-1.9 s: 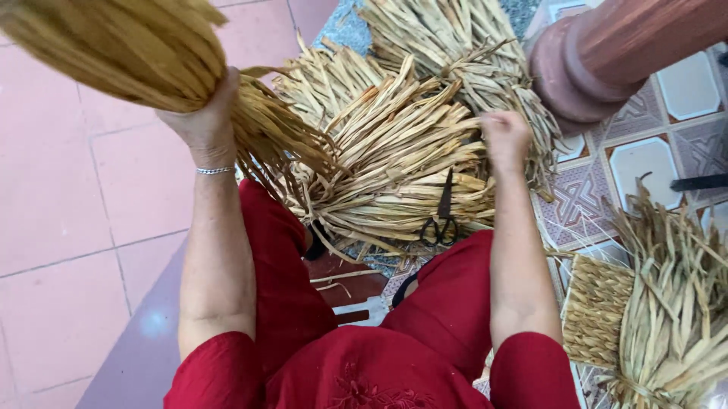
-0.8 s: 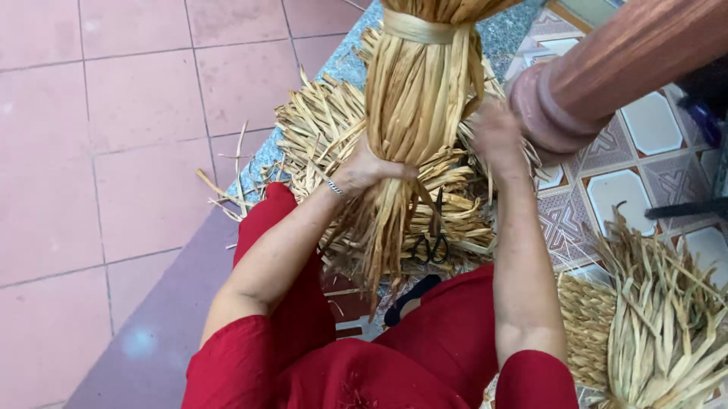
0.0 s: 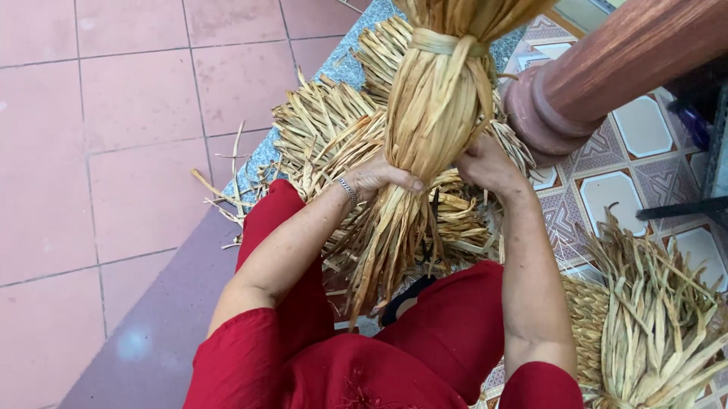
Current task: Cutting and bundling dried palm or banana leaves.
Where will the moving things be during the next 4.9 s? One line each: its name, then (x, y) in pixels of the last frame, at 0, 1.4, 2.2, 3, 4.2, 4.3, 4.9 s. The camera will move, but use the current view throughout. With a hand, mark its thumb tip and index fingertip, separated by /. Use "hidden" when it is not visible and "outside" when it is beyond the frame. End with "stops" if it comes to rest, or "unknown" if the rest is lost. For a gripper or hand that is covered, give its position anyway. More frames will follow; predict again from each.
large tied bundle of golden dried leaves: (432, 119) (500, 190) (515, 182) (520, 176) (534, 182) (534, 181) (489, 188)
single dried leaf tying strip: (486, 102) hidden (429, 177) (434, 177) (441, 175) (442, 175) (437, 223)
left hand: (417, 190)/(430, 154) (461, 203)/(452, 186) (462, 190)/(468, 187) (460, 186)/(462, 169) (397, 148)/(392, 131) (397, 148)/(390, 133) (434, 218)/(439, 203)
right hand: (454, 158)/(451, 164) (450, 184)/(461, 178) (468, 224)/(460, 188) (467, 214)/(467, 184) (478, 218)/(471, 191) (481, 217)/(476, 191) (445, 235)/(444, 205)

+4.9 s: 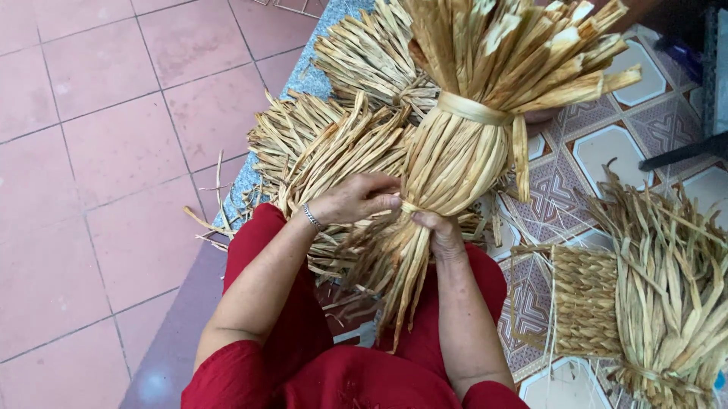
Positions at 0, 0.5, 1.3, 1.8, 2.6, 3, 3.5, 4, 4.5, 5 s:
large tied bundle of golden dried leaves: (455, 159) (443, 157) (467, 152) (459, 153) (465, 152) (470, 150) (441, 147) (430, 143) (432, 148) (423, 154)
single dried leaf tying strip: (407, 207) (408, 205) (405, 186) (408, 194) (410, 193) (420, 194) (420, 201) (422, 199) (419, 197) (415, 204)
left hand: (399, 203)/(404, 186) (405, 201)/(392, 197) (382, 170)/(379, 167) (395, 199)/(398, 205) (400, 174)/(399, 174) (390, 201)/(385, 201) (417, 201)/(408, 188) (419, 190)/(413, 184) (405, 196)/(413, 176) (409, 199)/(408, 192)
right hand: (418, 216)/(415, 186) (413, 211)/(425, 172) (428, 205)/(434, 176) (423, 207)/(431, 174) (429, 208)/(431, 176) (456, 203)/(449, 177) (442, 200)/(423, 175) (455, 186)/(426, 167) (449, 186)/(423, 169) (438, 192)/(419, 183)

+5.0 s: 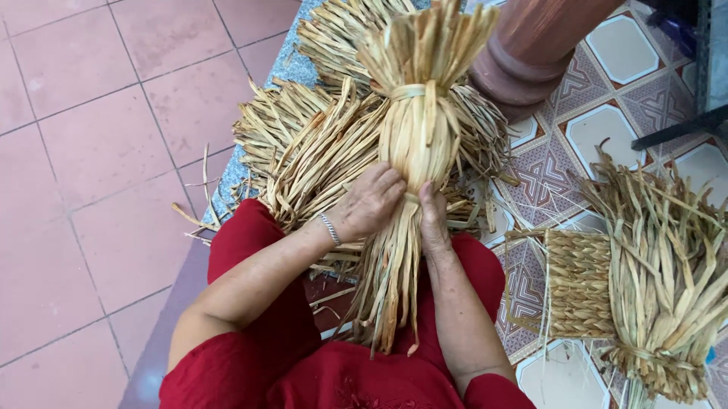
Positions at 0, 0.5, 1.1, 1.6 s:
large tied bundle of golden dried leaves: (416, 145) (418, 150) (379, 140) (518, 184)
single dried leaf tying strip: (411, 198) (409, 201) (363, 200) hidden
left hand: (404, 193)/(403, 185) (400, 210)/(392, 208) (394, 173)/(375, 116) (489, 193)/(566, 196)
right hand: (433, 184)/(414, 175) (430, 186)/(407, 175) (373, 211)/(401, 171) (572, 263)/(555, 219)

